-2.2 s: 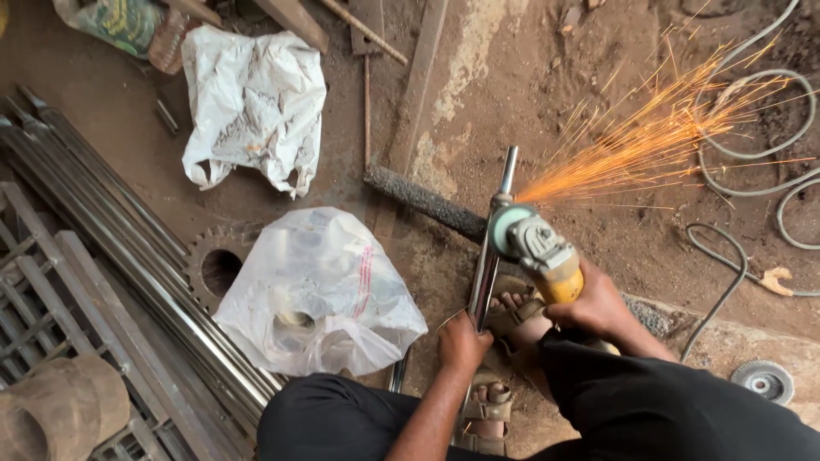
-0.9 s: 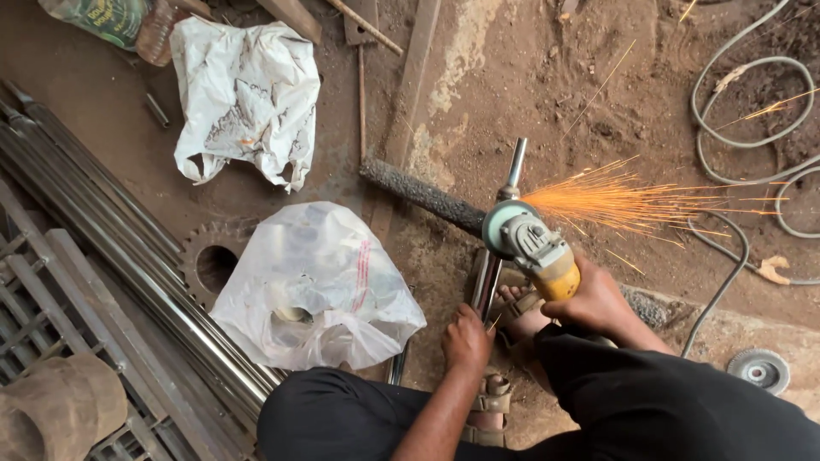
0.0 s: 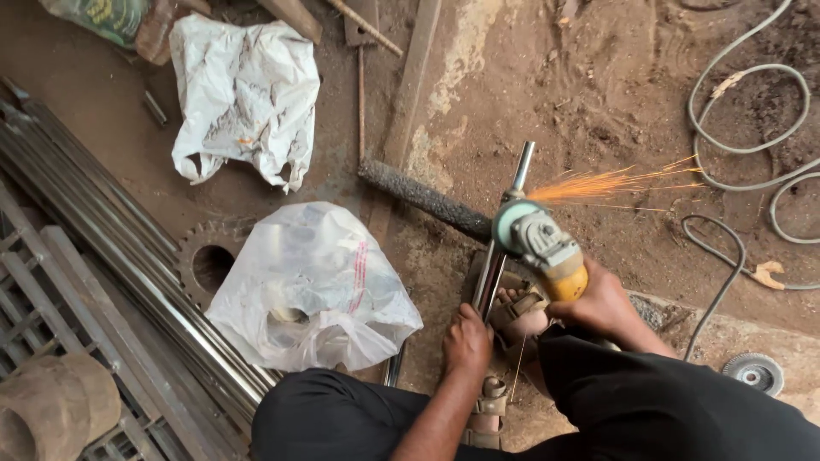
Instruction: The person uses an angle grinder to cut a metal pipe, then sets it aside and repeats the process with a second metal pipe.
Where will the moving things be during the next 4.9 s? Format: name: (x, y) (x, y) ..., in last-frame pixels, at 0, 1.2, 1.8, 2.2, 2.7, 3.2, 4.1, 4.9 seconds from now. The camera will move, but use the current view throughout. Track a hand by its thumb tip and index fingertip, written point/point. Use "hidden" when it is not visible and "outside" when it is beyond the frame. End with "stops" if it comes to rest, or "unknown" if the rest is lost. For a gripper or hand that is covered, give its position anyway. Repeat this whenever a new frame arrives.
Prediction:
right hand: (554, 305)/(569, 258) (555, 307)/(566, 268) (557, 304)/(566, 270) (558, 310)/(566, 269) (551, 312)/(558, 271) (553, 314)/(560, 271) stops

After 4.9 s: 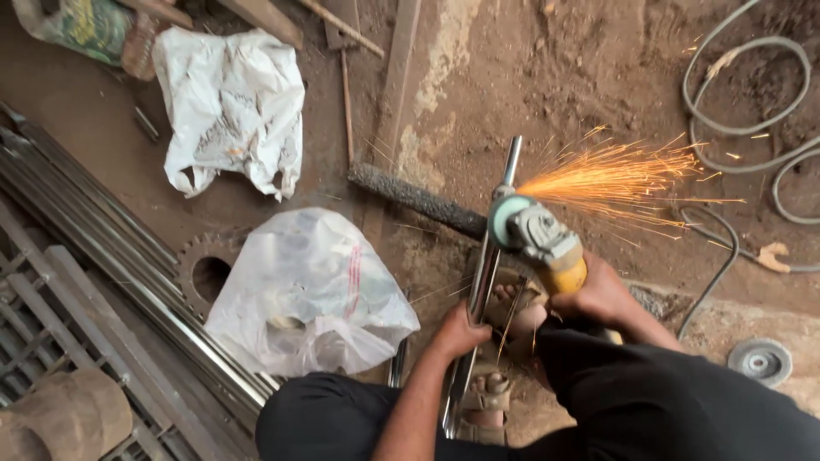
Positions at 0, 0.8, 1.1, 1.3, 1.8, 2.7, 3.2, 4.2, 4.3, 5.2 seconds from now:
left hand: (486, 327)/(476, 305) (489, 331)/(489, 311) (486, 334)/(486, 316) (487, 332)/(491, 317) (488, 336)/(489, 318) (487, 339)/(485, 321) (487, 339)/(489, 316) (482, 323)/(466, 319) stops

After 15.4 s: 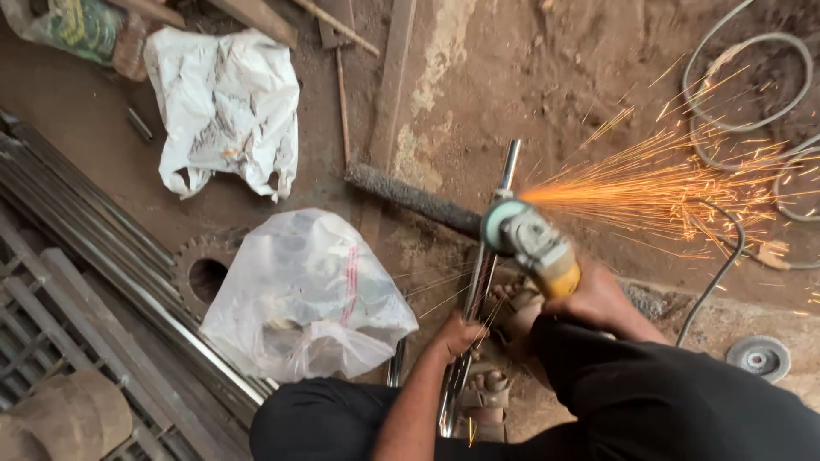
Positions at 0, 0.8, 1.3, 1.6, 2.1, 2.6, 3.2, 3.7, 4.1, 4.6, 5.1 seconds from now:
yellow angle grinder: (548, 261) (737, 280) outside outside outside (623, 243) (562, 244) (551, 248) (547, 245) stops
shiny steel pipe with narrow tip: (479, 279) (469, 292) (505, 442) outside (481, 300) (489, 277) (487, 257) stops
left hand: (485, 333)/(481, 316) (482, 334)/(464, 314) (512, 439)/(478, 396) outside/(469, 451) (479, 332)/(466, 320) (494, 323)/(471, 305) (505, 289)/(484, 292) (508, 291)/(487, 292) (507, 286)/(486, 288) stops
right hand: (544, 309)/(551, 258) (695, 326)/(702, 287) outside outside outside (603, 287)/(625, 246) (564, 288)/(571, 245) (551, 290)/(558, 246) (546, 288)/(553, 244) stops

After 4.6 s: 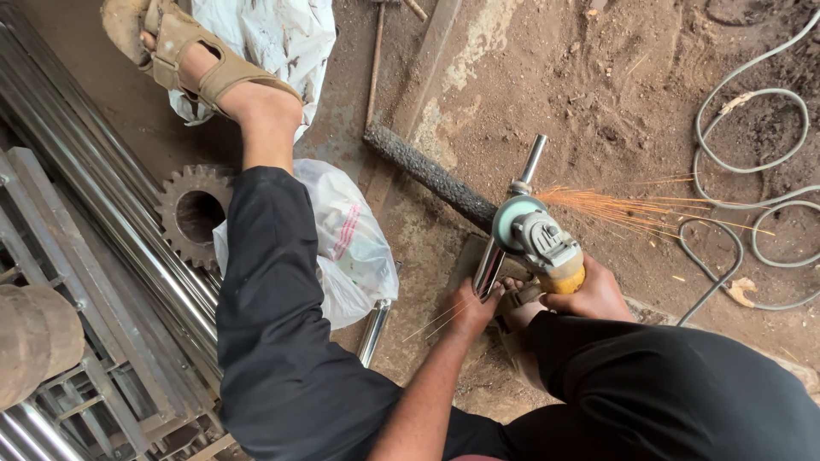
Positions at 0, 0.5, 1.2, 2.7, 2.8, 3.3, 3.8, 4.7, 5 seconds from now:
yellow angle grinder: (555, 257) (556, 253) (555, 255) (557, 259) (556, 256) (554, 253) (557, 252) (562, 247) (598, 260)
shiny steel pipe with narrow tip: (489, 262) (492, 261) (493, 262) (497, 266) (498, 263) (499, 260) (498, 260) (502, 258) (506, 255)
right hand: (547, 298)/(559, 260) (550, 295)/(562, 258) (546, 299)/(559, 262) (549, 299)/(558, 260) (550, 297)/(561, 260) (546, 295)/(559, 253) (550, 295)/(564, 259) (551, 289)/(568, 254) (585, 306)/(601, 268)

